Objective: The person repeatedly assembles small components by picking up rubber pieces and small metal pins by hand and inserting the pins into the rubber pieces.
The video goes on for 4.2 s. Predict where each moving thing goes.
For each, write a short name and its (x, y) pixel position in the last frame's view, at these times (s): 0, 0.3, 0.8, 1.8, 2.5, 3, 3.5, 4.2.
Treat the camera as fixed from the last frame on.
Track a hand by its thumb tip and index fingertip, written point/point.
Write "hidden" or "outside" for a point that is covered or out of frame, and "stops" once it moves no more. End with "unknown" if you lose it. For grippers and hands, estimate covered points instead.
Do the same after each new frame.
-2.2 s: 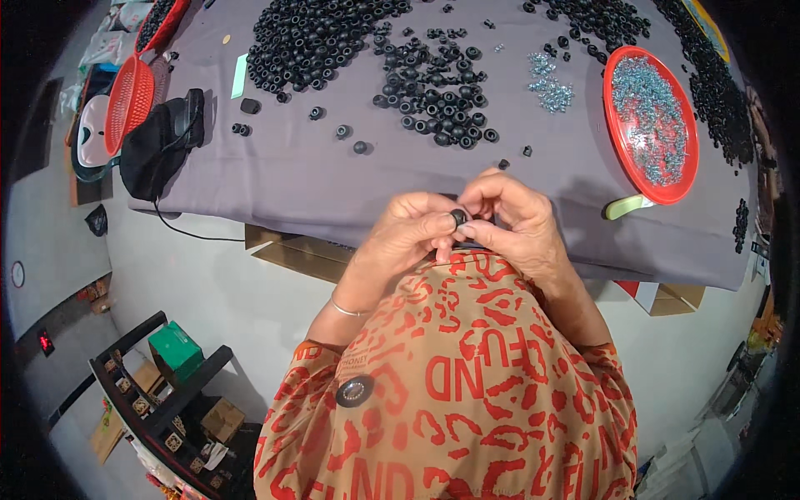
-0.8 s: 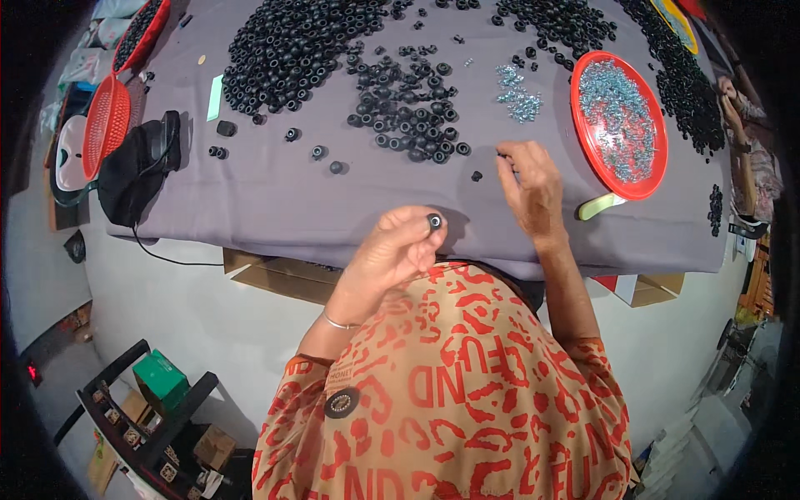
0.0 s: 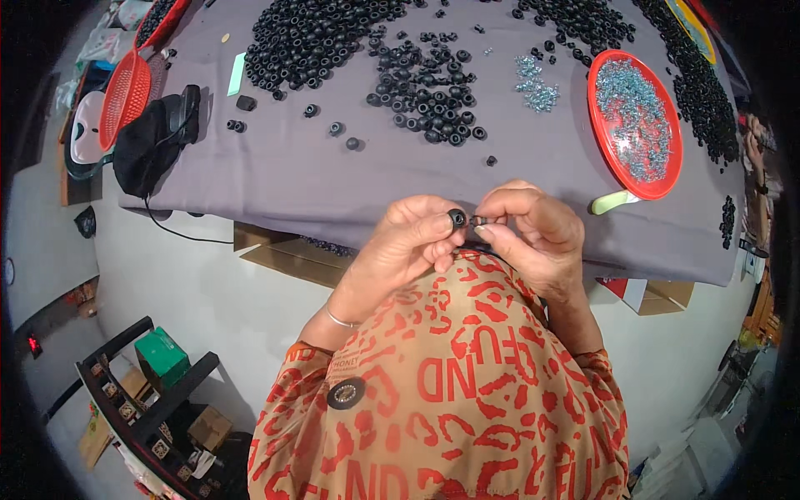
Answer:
black rubber shell: (456, 219) (458, 222) (458, 223) (454, 241) (457, 261) (451, 275) hidden hidden
small black plunger pin: (478, 221) (477, 224) (479, 227) (461, 243) (462, 260) hidden hidden hidden
left hand: (442, 213)/(456, 218) (443, 217)/(457, 222) (440, 218)/(461, 220) (447, 237)/(451, 238) (447, 253)/(455, 259) (441, 270)/(447, 277) (332, 147)/(323, 142) (378, 163)/(366, 150)
right hand: (486, 231)/(485, 214) (487, 232)/(488, 219) (487, 232)/(493, 220) (470, 247)/(478, 236) (459, 269)/(459, 250) (447, 281)/(456, 268) (523, 116)/(523, 104) (536, 140)/(537, 124)

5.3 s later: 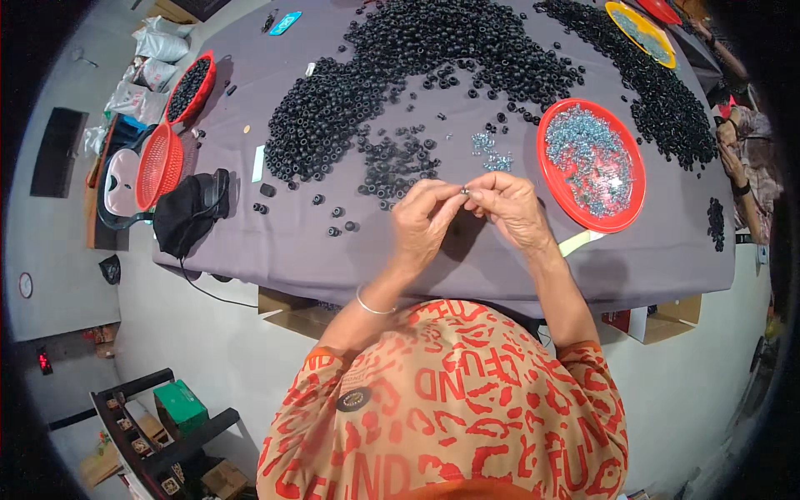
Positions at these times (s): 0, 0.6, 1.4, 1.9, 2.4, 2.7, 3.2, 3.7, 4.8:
black rubber shell: (445, 209) (445, 209) (445, 209) (445, 209) (445, 209) (445, 209) (446, 210) (429, 229) (433, 243)
small metal spring: (465, 191) (466, 195) (474, 187) (473, 188) (487, 178) (491, 176) (488, 178) (483, 181) (440, 243)
left hand: (458, 198)/(456, 189) (459, 194)/(453, 199) (460, 179)/(459, 182) (469, 186)/(465, 188) (437, 193)/(434, 183) (437, 237)/(433, 228) (441, 215)/(441, 203) (424, 234)/(429, 217) (421, 244)/(431, 233)
right hand: (474, 193)/(468, 192) (471, 196)/(467, 197) (482, 189)/(480, 189) (480, 193)/(482, 191) (492, 184)/(496, 181) (496, 179)/(500, 176) (494, 182)/(498, 180) (489, 186)/(492, 182) (449, 246)/(450, 241)

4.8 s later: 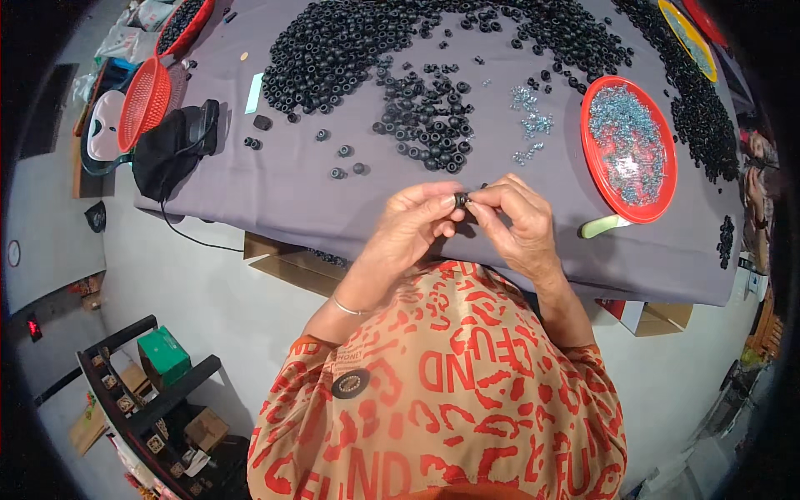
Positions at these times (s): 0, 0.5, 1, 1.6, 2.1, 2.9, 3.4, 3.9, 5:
small black plunger pin: (484, 186) (484, 186) (484, 186) (488, 202) (489, 224) (491, 239) (483, 246) (478, 253) hidden
black rubber shell: (459, 199) (462, 243) (444, 235) (446, 217) (466, 226) (481, 232) (477, 242) (471, 250) (425, 260)
small metal spring: (468, 200) (464, 245) (447, 238) (450, 218) hidden hidden hidden hidden hidden
left hand: (443, 198)/(455, 186) (453, 232)/(465, 224) (436, 233)/(449, 236) (437, 212)/(450, 218) (452, 217)/(471, 221) (461, 223)/(475, 227) (458, 229)/(472, 238) (457, 240)/(466, 248) (414, 257)/(420, 257)
right hand: (477, 205)/(480, 200) (467, 249)/(468, 237) (490, 212)/(490, 199) (489, 211)/(489, 199) (493, 233)/(496, 215) (496, 241)/(504, 233) (486, 246)/(496, 241) (483, 258)/(488, 245) (438, 266)/(439, 253)

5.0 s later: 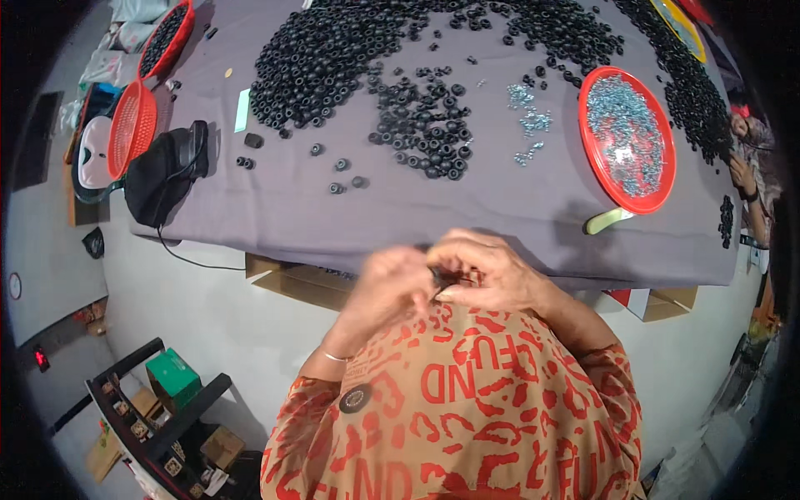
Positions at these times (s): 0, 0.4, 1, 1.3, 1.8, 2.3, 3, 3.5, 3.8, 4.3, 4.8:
black rubber shell: (435, 274) (396, 211) (342, 130) stops
black rubber shell: hidden (461, 140) (487, 145) (487, 145) (487, 145) (487, 145) (487, 145) (487, 145) (487, 145) (487, 145) hidden
black rubber shell: hidden hidden (464, 160) (466, 157) (471, 182) (471, 214) (471, 220) (476, 222) (478, 237) (467, 275) (438, 226)
small metal spring: hidden hidden hidden hidden hidden (489, 217) (489, 226) (483, 226) (483, 238) hidden hidden
left hand: (423, 269)/(429, 268) (356, 174)/(345, 170) (437, 176)/(431, 160) (457, 165)/(458, 151) (464, 186)/(467, 167) (452, 215)/(464, 198) (454, 220)/(466, 205) (458, 220)/(474, 207) (463, 233)/(471, 218) (456, 269)/(470, 271) (426, 225)/(437, 228)
right hand: (448, 277)/(448, 264) (480, 153)/(467, 144) (505, 172)/(498, 159) (502, 169)/(495, 155) (508, 163)/(502, 154) (496, 224)/(498, 214) (494, 232)/(498, 223) (489, 231)/(492, 224) (481, 250)/(483, 234) (470, 285)/(465, 268) (465, 177)/(461, 167)

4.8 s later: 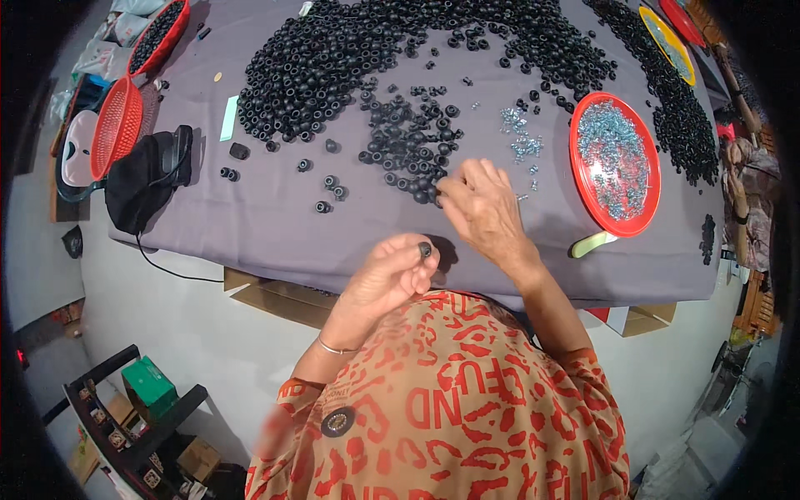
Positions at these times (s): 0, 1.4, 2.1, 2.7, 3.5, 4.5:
black rubber shell: (425, 249) (415, 247) (413, 250) (370, 235) (391, 222) (466, 271)
small black plunger pin: hidden hidden hidden hidden (450, 180) (481, 266)
left hand: (413, 248)/(424, 251) (405, 246)/(418, 250) (405, 249)/(416, 251) (363, 235)/(372, 235) (384, 223)/(396, 220) (444, 265)/(458, 263)
right hand: (453, 199)/(450, 189) (454, 199)/(450, 188) (445, 204)/(436, 195) (445, 198)/(436, 188) (454, 192)/(447, 179) (485, 277)/(491, 260)

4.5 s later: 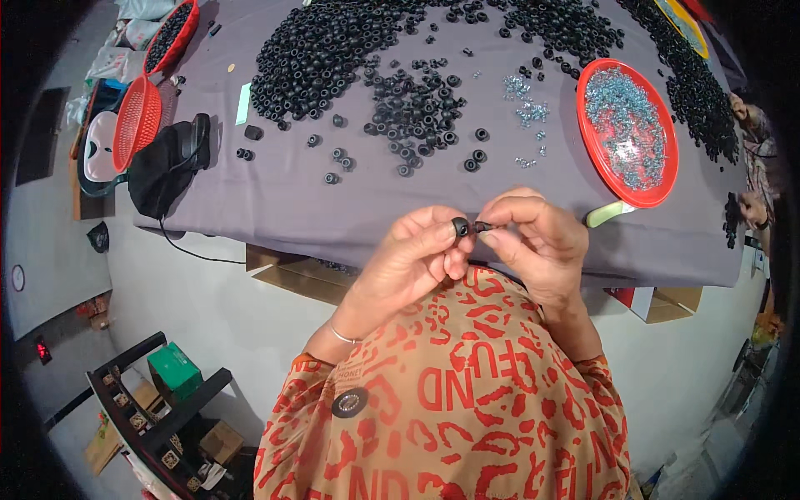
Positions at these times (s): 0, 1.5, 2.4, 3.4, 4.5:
black rubber shell: (460, 226) (462, 276) hidden (326, 159) (326, 159)
small black plunger pin: (482, 226) (467, 277) hidden hidden hidden
small metal spring: hidden hidden hidden (474, 204) (502, 194)
black rubber shell: (471, 165) (471, 165) (471, 165) (471, 165) (463, 181)
left hand: (443, 225)/(459, 224) (453, 274)/(463, 272) (413, 265)/(421, 261) (474, 216)/(464, 198) (454, 185)/(455, 171)
right hand: (487, 239)/(491, 219) (471, 292)/(457, 264) (456, 268)/(456, 254) (484, 204)/(480, 194) (504, 196)/(510, 192)

